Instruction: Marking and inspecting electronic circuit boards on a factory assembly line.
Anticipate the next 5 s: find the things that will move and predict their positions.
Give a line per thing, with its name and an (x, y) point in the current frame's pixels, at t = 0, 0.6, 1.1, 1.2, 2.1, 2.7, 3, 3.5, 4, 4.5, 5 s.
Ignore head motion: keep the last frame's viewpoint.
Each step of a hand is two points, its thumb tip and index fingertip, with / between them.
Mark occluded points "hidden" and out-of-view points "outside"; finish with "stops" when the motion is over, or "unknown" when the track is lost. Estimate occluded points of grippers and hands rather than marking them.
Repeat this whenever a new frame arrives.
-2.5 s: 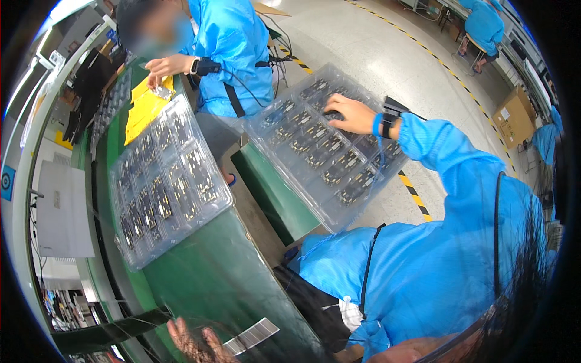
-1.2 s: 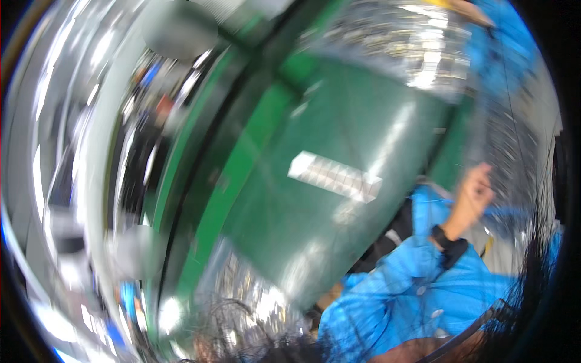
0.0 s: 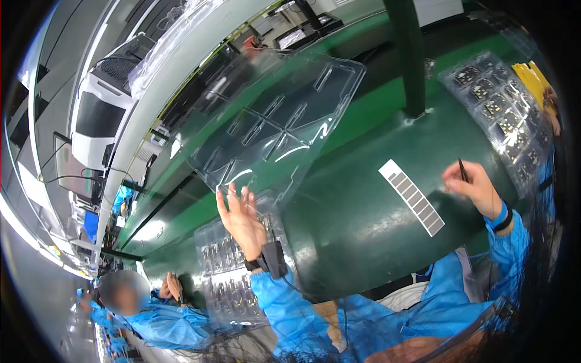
clear empty plastic tray: (277, 127) (248, 90) (284, 86) (280, 87) (286, 87) stops
white strip of gray stickers: (413, 197) (413, 197) (413, 197) (413, 197) (404, 195) (412, 205) (406, 209) (416, 202) stops
black tweezers: (463, 172) (464, 203) (466, 211) (463, 206) hidden hidden hidden hidden (407, 136) (421, 156) (422, 160)
black circuit board: (509, 271) (509, 271) (509, 271) (509, 271) (509, 271) (512, 276) (513, 277) (539, 254) (372, 202) (386, 210) (379, 212)
left hand: (229, 194)/(219, 189) (249, 113)/(251, 109) (286, 87)/(287, 97) (284, 90)/(291, 101) (408, 216)/(391, 179) (413, 219)/(400, 188) (406, 225)/(395, 193) (424, 220)/(415, 188) (378, 204)/(360, 190) (390, 214)/(372, 185) (373, 211)/(363, 203)
right hand: (449, 181)/(445, 176) (452, 202)/(454, 205) (452, 209)/(456, 211) (451, 209)/(455, 210) (476, 199)/(466, 196) (505, 274)/(516, 264) (507, 279)/(518, 267) (534, 259)/(542, 256) (398, 147)/(397, 158) (413, 163)/(411, 162) (412, 170)/(415, 166)

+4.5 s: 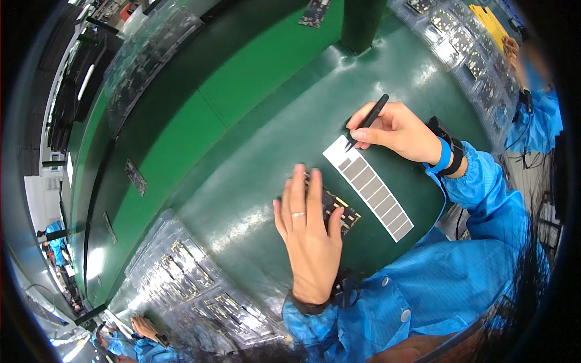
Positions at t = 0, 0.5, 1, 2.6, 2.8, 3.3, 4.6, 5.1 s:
black tweezers: (368, 122) (370, 128) (370, 132) (337, 146) (337, 146) (359, 137) (333, 150) (333, 152)
black circuit board: (329, 205) (320, 207) (318, 195) (330, 198) stops
left hand: (335, 208)/(301, 181) (311, 209)/(294, 203) (366, 202)/(343, 173) (371, 215)/(324, 189) (372, 216)/(324, 189) (369, 212)/(323, 186) (365, 221)/(321, 195) (365, 223)/(321, 196)
right hand: (357, 135)/(351, 131) (358, 145)/(360, 136) (357, 147)/(362, 139) (320, 163)/(329, 158) (320, 164)/(328, 158) (343, 153)/(347, 144) (317, 163)/(322, 162) (317, 163)/(323, 163)

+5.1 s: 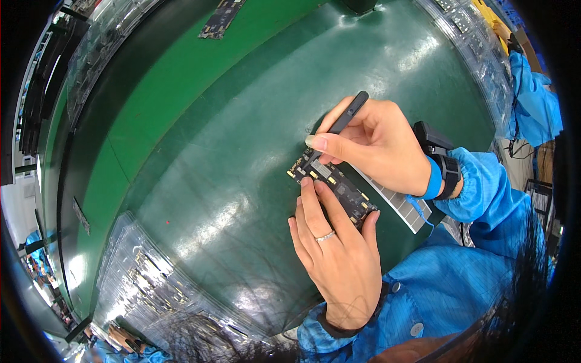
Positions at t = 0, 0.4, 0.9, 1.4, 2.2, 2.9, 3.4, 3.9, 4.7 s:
black tweezers: (338, 126) (336, 128) (335, 129) (333, 130) (379, 112) (382, 110) (351, 145) stops
left hand: (372, 216)/(319, 186) (372, 216)/(318, 185) (372, 216)/(318, 185) (372, 215)/(317, 181) (401, 208)/(362, 169) (405, 208)/(363, 173) (389, 231)/(338, 202) unknown
right hand: (317, 141)/(323, 141) (315, 142)/(321, 142) (314, 143)/(321, 143) (314, 148)/(321, 147) (366, 123)/(366, 119) (369, 117)/(365, 118) (336, 158)/(333, 158) (336, 162)/(334, 158) (332, 165)/(330, 157)

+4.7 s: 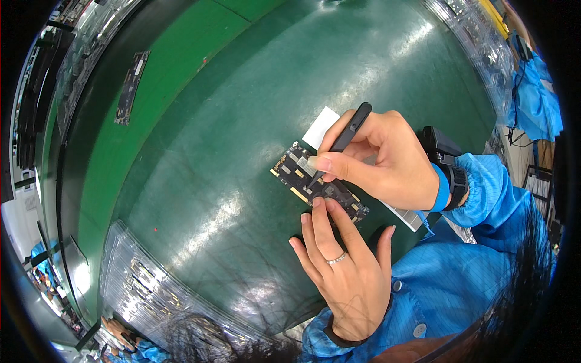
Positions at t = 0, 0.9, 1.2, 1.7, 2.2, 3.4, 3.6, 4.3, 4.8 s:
black tweezers: (340, 143) (339, 93) (367, 80) (383, 80) (346, 110) (336, 45) (341, 44) (337, 48) (342, 73)
black circuit board: (320, 183) (326, 190) (331, 212) (202, 51) (119, 35) stops
black circuit board: (132, 87) (132, 87) (132, 87) (132, 87) (98, 117) (329, 153) (329, 153) (329, 153) (321, 163)
left hand: (390, 230)/(329, 202) (365, 213)/(319, 189) (355, 209)/(283, 203) (222, 60)/(189, 51) (111, 112)/(98, 117) (350, 150)/(289, 108) (350, 150)/(291, 107) (353, 150)/(291, 107) (349, 188)/(285, 142)
right hand: (322, 163)/(321, 154) (330, 116)/(318, 104) (356, 100)/(339, 86) (376, 92)/(359, 77) (338, 131)/(325, 123) (318, 59)/(321, 61) (321, 55)/(325, 59) (321, 61)/(322, 63) (324, 83)/(328, 86)

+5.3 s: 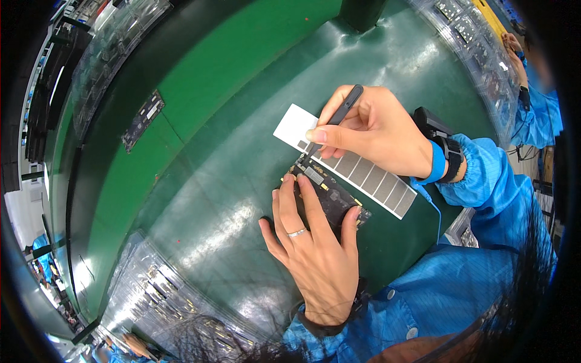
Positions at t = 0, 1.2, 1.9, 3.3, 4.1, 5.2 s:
black tweezers: (334, 122) (334, 100) (333, 113) (330, 138) (343, 96) (338, 116)
left hand: (352, 212)/(303, 179) (366, 192)/(315, 157) (364, 209)/(308, 176) (368, 222)/(312, 195) (370, 215)/(313, 184) (355, 213)/(291, 181)
right hand: (314, 135)/(324, 135) (319, 112)/(324, 111) (316, 122)/(322, 123) (311, 153)/(318, 150) (326, 110)/(329, 107) (319, 129)/(324, 128)

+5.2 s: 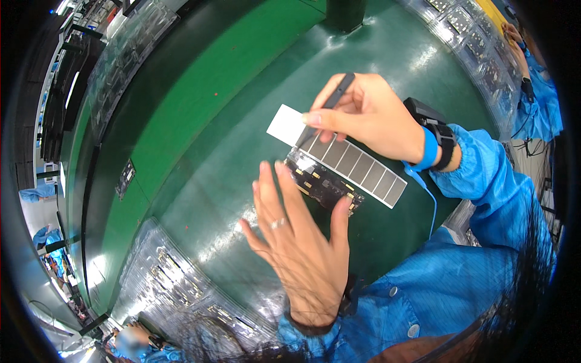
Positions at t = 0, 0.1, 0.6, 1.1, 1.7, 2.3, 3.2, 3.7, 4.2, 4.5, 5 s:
black tweezers: (327, 109) (329, 123) (344, 142) (336, 148) (341, 147) (339, 140) (366, 104) (361, 111) (351, 137) (358, 126) (352, 99)
black circuit board: (322, 181) (322, 181) (328, 181) (319, 183) (323, 182) (320, 183) (281, 178) (283, 150) (207, 47) (195, 55) (195, 55)
black circuit board: hidden hidden hidden hidden hidden (267, 4) (267, 4) (267, 4) (267, 4) (264, 3) (300, 155)
left hand: (348, 200)/(285, 169) (352, 222)/(288, 192) (380, 227)/(328, 198) (378, 226)/(325, 198) (377, 223)/(327, 198) (371, 221)/(323, 198) (299, 188)/(262, 174) (298, 165)/(260, 158) (214, 63)/(179, 67) (259, 34)/(237, 28) (310, 164)/(246, 137)
right hand: (308, 121)/(315, 120) (310, 141)/(316, 138) (326, 159)/(332, 153) (321, 163)/(328, 157) (325, 162)/(332, 155) (322, 158)/(324, 150) (357, 103)/(355, 101) (352, 113)/(350, 109) (340, 148)/(339, 143) (346, 133)/(346, 130) (340, 106)/(341, 104)

